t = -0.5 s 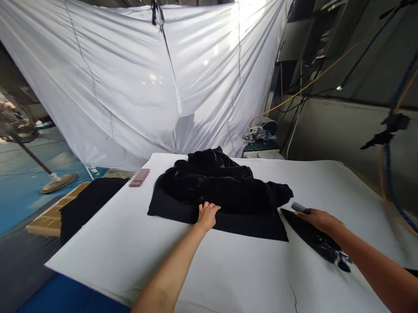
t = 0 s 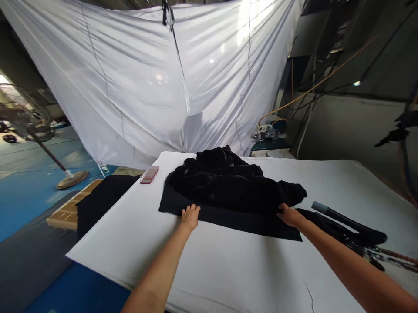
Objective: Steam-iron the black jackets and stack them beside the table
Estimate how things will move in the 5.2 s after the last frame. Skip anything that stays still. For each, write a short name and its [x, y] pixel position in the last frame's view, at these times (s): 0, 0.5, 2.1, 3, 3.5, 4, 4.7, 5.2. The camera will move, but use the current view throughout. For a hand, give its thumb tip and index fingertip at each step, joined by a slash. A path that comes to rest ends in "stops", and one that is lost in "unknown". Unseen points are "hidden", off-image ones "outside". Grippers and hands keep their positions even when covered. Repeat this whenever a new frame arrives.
black jacket: [227, 193] [227, 178] [211, 199] [246, 222] [262, 227] [237, 225] [227, 194] [231, 196]
left hand: [193, 215]/[200, 211] [192, 175]/[195, 172] [172, 202]/[176, 202] unknown
right hand: [279, 213]/[279, 210] [290, 171]/[287, 166] [245, 196]/[244, 190] [286, 212]/[278, 204] [270, 214]/[276, 202] [249, 213]/[250, 215] [246, 160]/[246, 159] [253, 162]/[253, 163]

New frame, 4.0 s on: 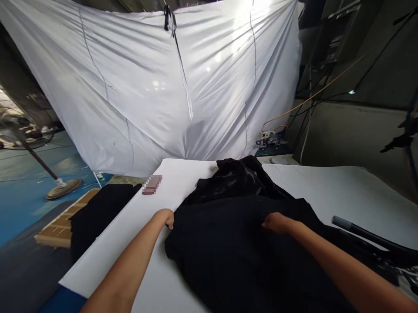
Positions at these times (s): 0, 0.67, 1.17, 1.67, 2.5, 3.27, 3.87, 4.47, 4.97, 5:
black jacket: [251, 239] [235, 204] [239, 205] [254, 228] [234, 212] [246, 221] [248, 223] [243, 224] [254, 244] [254, 244]
left hand: [181, 210]/[179, 206] [204, 189]/[203, 179] [205, 182]/[205, 181] [195, 202]/[202, 197] [199, 170]/[198, 166] [195, 195]/[205, 181] [193, 194]/[203, 185] [191, 192]/[187, 185] [189, 204]/[189, 196] [188, 205]/[189, 197]
right hand: [263, 225]/[263, 227] [253, 167]/[253, 166] [259, 169]/[259, 170] [339, 195]/[329, 192] [233, 161]/[233, 156] [275, 205]/[273, 193] [288, 197]/[277, 185] [278, 219]/[281, 210] [285, 239]/[287, 228] [286, 241]/[287, 229]

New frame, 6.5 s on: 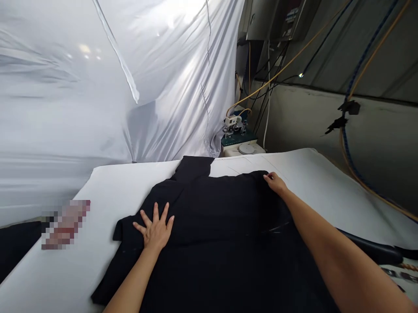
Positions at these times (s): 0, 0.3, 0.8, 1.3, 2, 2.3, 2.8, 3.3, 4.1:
black jacket: [222, 239] [223, 240] [226, 273] [223, 287] [223, 287] [226, 277] [231, 265] [231, 269] hidden
left hand: [173, 215]/[167, 203] [170, 214]/[164, 201] [188, 251]/[185, 232] [205, 264]/[202, 239] [209, 263]/[211, 247] [199, 236]/[205, 229] [196, 234]/[202, 224] [208, 242]/[203, 224] unknown
right hand: [264, 175]/[265, 175] [264, 170]/[268, 168] [257, 252]/[263, 235] [263, 258]/[266, 241] [293, 251]/[290, 243] [283, 220]/[273, 217] [280, 224]/[271, 217] [293, 228]/[288, 208] unknown

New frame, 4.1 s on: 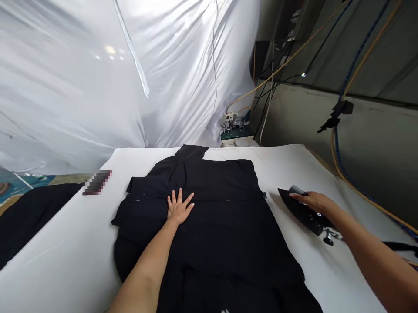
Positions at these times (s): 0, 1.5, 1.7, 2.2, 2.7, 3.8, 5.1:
black jacket: hidden [201, 205] [204, 205] [196, 204] [181, 194] [187, 225] [199, 224]
black steam iron: hidden [229, 166] [247, 165] [192, 181] [156, 166] [186, 245] [275, 257]

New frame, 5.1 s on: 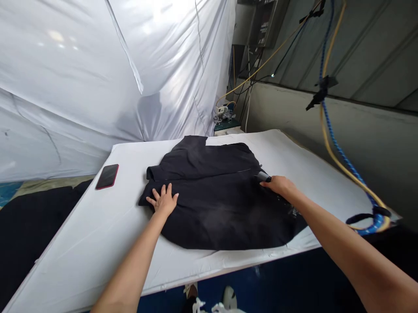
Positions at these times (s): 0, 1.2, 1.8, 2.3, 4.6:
black jacket: [219, 193] [225, 195] [226, 187] [215, 183] [209, 182]
black steam iron: [280, 195] [301, 192] [302, 195] stops
left hand: [177, 193]/[170, 184] [216, 230]/[216, 219] [211, 194]/[210, 195] [200, 211]/[199, 204] [168, 152]/[171, 152]
right hand: [258, 183]/[267, 186] [290, 183]/[293, 180] [286, 208]/[281, 204] [246, 194]/[247, 186] [257, 154]/[247, 158]

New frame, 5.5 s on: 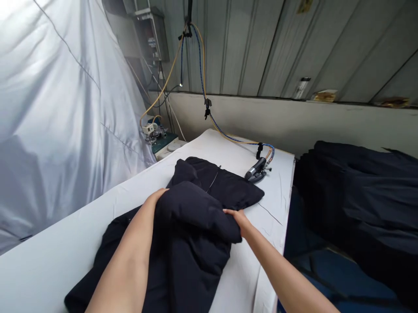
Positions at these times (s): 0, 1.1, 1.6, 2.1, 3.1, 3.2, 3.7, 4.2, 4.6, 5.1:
black jacket: [183, 230] outside outside outside outside outside outside hidden hidden hidden
right hand: [226, 208]/[231, 202] outside outside outside outside outside outside [344, 174]/[338, 184] [207, 280]/[217, 286] outside

